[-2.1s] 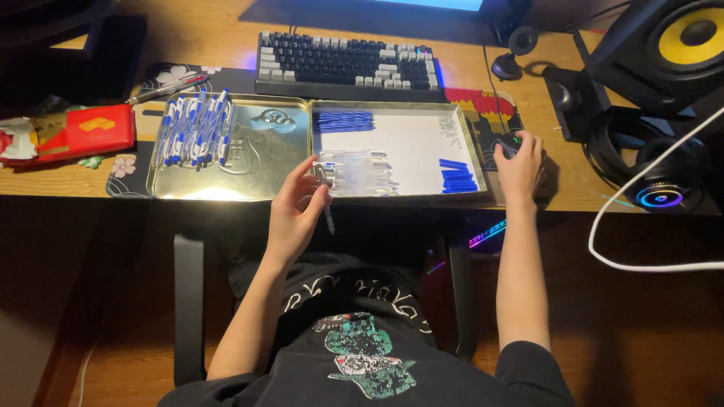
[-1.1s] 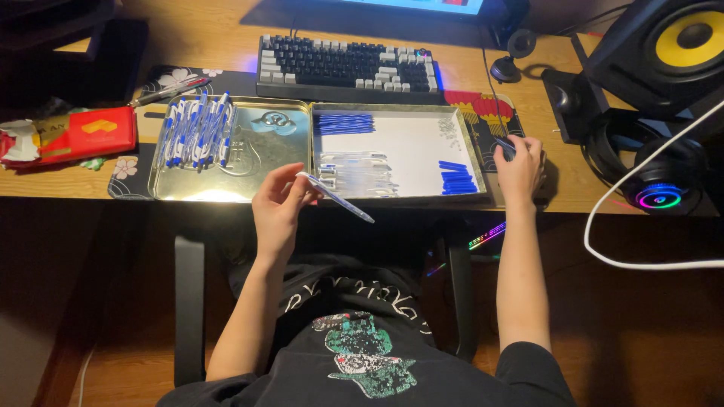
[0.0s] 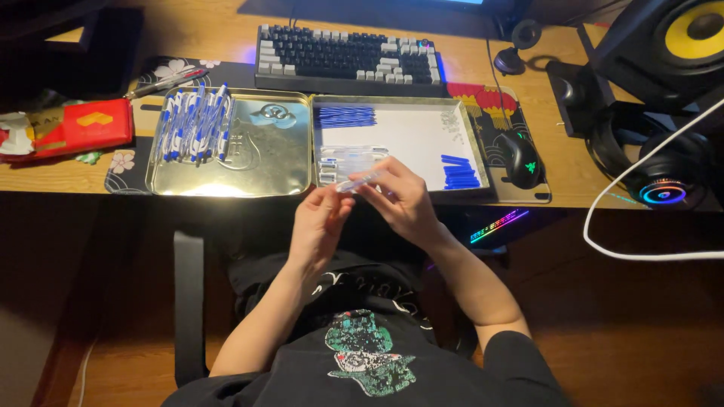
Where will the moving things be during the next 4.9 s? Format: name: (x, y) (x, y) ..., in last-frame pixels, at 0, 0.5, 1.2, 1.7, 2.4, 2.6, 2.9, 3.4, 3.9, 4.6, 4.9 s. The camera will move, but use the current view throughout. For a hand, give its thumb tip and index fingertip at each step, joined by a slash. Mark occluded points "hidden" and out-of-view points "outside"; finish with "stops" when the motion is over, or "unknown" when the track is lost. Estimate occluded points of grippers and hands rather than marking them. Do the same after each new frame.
clear pen barrel with white clip: (360, 182) (459, 62) (356, 151) hidden hidden hidden hidden hidden hidden hidden hidden
thin blue ink refill: hidden (381, 183) (307, 151) (306, 149) (328, 148) (367, 175) (376, 173) (367, 168) (354, 130) hidden hidden
thin blue pen refill rod: (511, 99) (504, 74) (371, 145) (501, 107) (497, 106) (490, 107) (481, 109) (467, 113) (454, 116) (462, 120) (492, 120)
left hand: (330, 187)/(337, 188) (364, 203)/(370, 206) (304, 175)/(309, 172) (301, 172)/(307, 170) (318, 179)/(323, 176) (349, 195)/(352, 192) (355, 199)/(358, 194) (348, 190)/(349, 187) (336, 134)/(333, 133) (328, 129)/(322, 124) (238, 115)/(238, 121)
right hand: (356, 189)/(353, 174) (447, 87)/(436, 86) (365, 159)/(367, 155) (493, 126)/(495, 125) (493, 116)/(492, 116) (428, 138)/(422, 147) (401, 151)/(397, 147) (456, 135)/(458, 138) (448, 126)/(450, 128) (454, 127)/(455, 131) (482, 121)/(473, 126)

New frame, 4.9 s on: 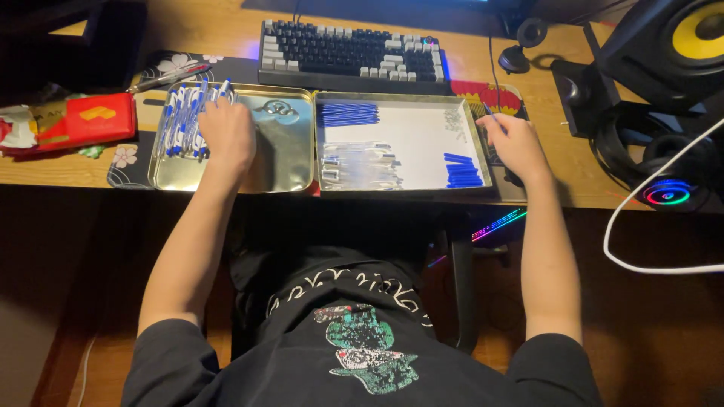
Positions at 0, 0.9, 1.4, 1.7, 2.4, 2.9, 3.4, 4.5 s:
thin blue pen refill rod: (496, 120) (460, 154) (438, 175) (432, 167) (389, 214) (401, 204) (383, 190) (475, 166)
clear pen with white clip: (219, 115) (374, 162) (370, 184) (344, 177) (346, 187) (353, 197) (364, 201) (382, 215)
blue pen plunger: (226, 85) (286, 150) (328, 194) (300, 177) (322, 180) (335, 196) (362, 202) (455, 159)
left hand: (241, 111)/(241, 117) (348, 182)/(359, 151) (354, 201)/(350, 177) (332, 184)/(330, 172) (349, 186)/(345, 182) (358, 199)/(351, 185) (371, 209)/(367, 201) (383, 223)/(387, 216)
right hand: (485, 121)/(477, 125) (406, 161)/(398, 148) (414, 173)/(411, 170) (414, 170)/(397, 172) (366, 202)/(356, 195) (375, 197)/(363, 194) (391, 191)/(376, 185) (460, 167)/(460, 164)

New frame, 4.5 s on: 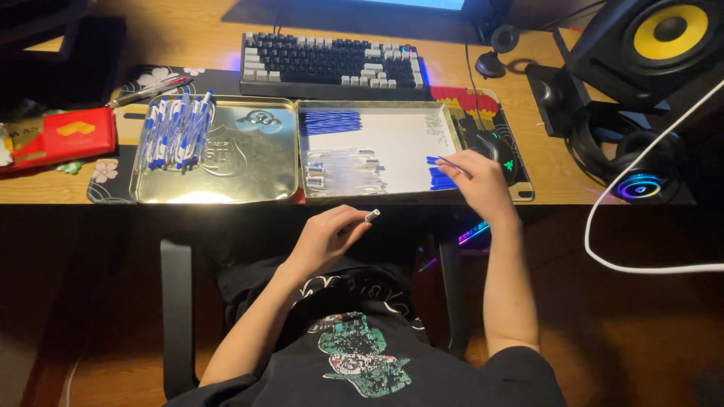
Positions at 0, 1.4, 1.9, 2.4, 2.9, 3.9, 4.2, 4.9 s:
thin blue pen refill rod: (455, 166) (394, 202) (410, 176) (437, 117) (356, 153) (439, 90) (432, 105) hidden
clear pen with white clip: (366, 218) (367, 203) (380, 190) (397, 119) (345, 161) hidden hidden hidden
thin blue ink refill: hidden hidden hidden (387, 219) (383, 212) (357, 179) (361, 181) (340, 177)
left hand: (368, 226)/(371, 219) (344, 204)/(347, 193) (374, 229)/(382, 230) (377, 239)/(385, 234) (376, 235)/(384, 232) (358, 212)/(365, 209) (361, 212)/(367, 211) (353, 206)/(361, 200)
right hand: (441, 167)/(440, 165) (391, 218)/(382, 197) (385, 188)/(386, 181) (425, 122)/(403, 122) (353, 164)/(354, 160) (427, 104)/(428, 103) (443, 113)/(441, 116) (343, 179)/(340, 177)

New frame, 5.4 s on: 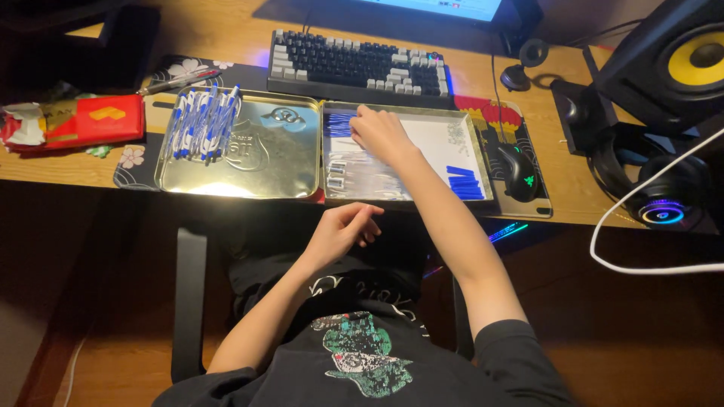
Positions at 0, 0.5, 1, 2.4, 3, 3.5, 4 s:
black computer mouse: (518, 172) (518, 172) (518, 172) (525, 176) (526, 176) (535, 179) (535, 186)
thin blue pen refill rod: hidden (408, 104) (525, 121) hidden hidden hidden (502, 168)
clear pen with white clip: hidden hidden (208, 110) (295, 160) (297, 168) (310, 187) (353, 206)
blue pen plunger: hidden hidden hidden (301, 138) (307, 146) (315, 151) (335, 172)
left hand: (369, 209)/(382, 209) (258, 137)/(266, 136) (230, 116)/(220, 113) (299, 170)/(293, 157) (303, 171)/(297, 155) (307, 174)/(314, 165) (355, 198)/(347, 182)
right hand: (355, 135)/(359, 131) (414, 120)/(412, 120) (522, 122)/(519, 125) (510, 172)/(523, 161) (513, 171)/(526, 162) (527, 160)/(529, 153) (490, 167)/(470, 175)

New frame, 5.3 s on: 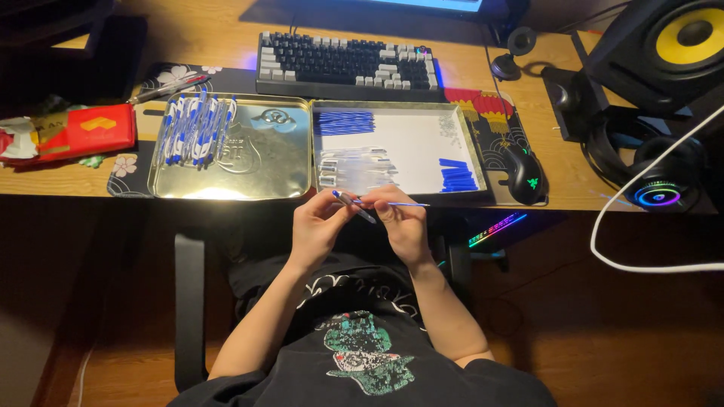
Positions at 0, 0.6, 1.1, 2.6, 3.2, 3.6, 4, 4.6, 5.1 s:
thin blue pen refill rod: (396, 203) (398, 203) (426, 209) (431, 191) (446, 156) (458, 128) (433, 107) (357, 140) (393, 123)
clear pen with white clip: (354, 207) (362, 206) (373, 217) (383, 223) (389, 185) (415, 123) (393, 107) (355, 155) hidden
blue pen plunger: (336, 193) (369, 200) (389, 206) hidden hidden hidden hidden hidden hidden
thin blue ink refill: hidden hidden hidden hidden hidden (383, 192) (395, 211) (386, 196) (357, 168)
left hand: (360, 207)/(356, 198) (369, 214)/(363, 203) (377, 222)/(378, 214) (373, 212)/(375, 195) (368, 211)/(372, 203) (378, 220)/(384, 214) (386, 231)/(393, 227) (379, 223)/(385, 219) (356, 201)/(360, 201)
right hand: (376, 200)/(362, 200) (366, 205)/(364, 193) (393, 198)/(389, 195) (416, 196)/(411, 194) (392, 187)/(390, 173) (406, 138)/(408, 129) (400, 113)/(383, 105) (356, 155)/(356, 152) (365, 130)/(360, 142)

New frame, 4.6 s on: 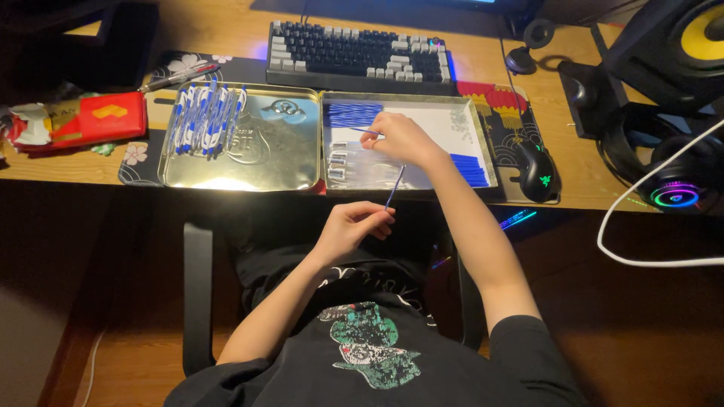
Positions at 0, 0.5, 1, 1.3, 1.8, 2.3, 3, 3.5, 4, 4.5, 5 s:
thin blue pen refill rod: (366, 131) (405, 115) (459, 91) (458, 98) (465, 94) (471, 96) (482, 99) (483, 130) (479, 159) (442, 172) (409, 192)
thin blue ink refill: (395, 189) (367, 160) (360, 155) (355, 145) (337, 123) (348, 111) hidden hidden hidden hidden hidden
clear pen with white clip and blue plunger: hidden hidden hidden hidden hidden hidden (236, 116) (235, 119) (246, 123) (347, 143) (357, 166)
left hand: (388, 216)/(393, 212) (365, 193)/(369, 194) (360, 188)/(364, 194) (350, 178)/(352, 181) (337, 126)/(329, 132) (327, 103)/(328, 105) (278, 116)/(264, 115) (267, 132)/(254, 126) (244, 119)/(246, 122) (350, 146)/(349, 128) (360, 162)/(358, 145)
right hand: (366, 147)/(366, 144) (376, 121)/(371, 133) (449, 105)/(447, 110) (471, 112)/(473, 115) (472, 106)/(472, 113) (464, 108)/(465, 108) (474, 107)/(470, 120) (471, 132)/(466, 158) (471, 152)/(452, 155) (436, 164)/(424, 165) (396, 184)/(388, 176)

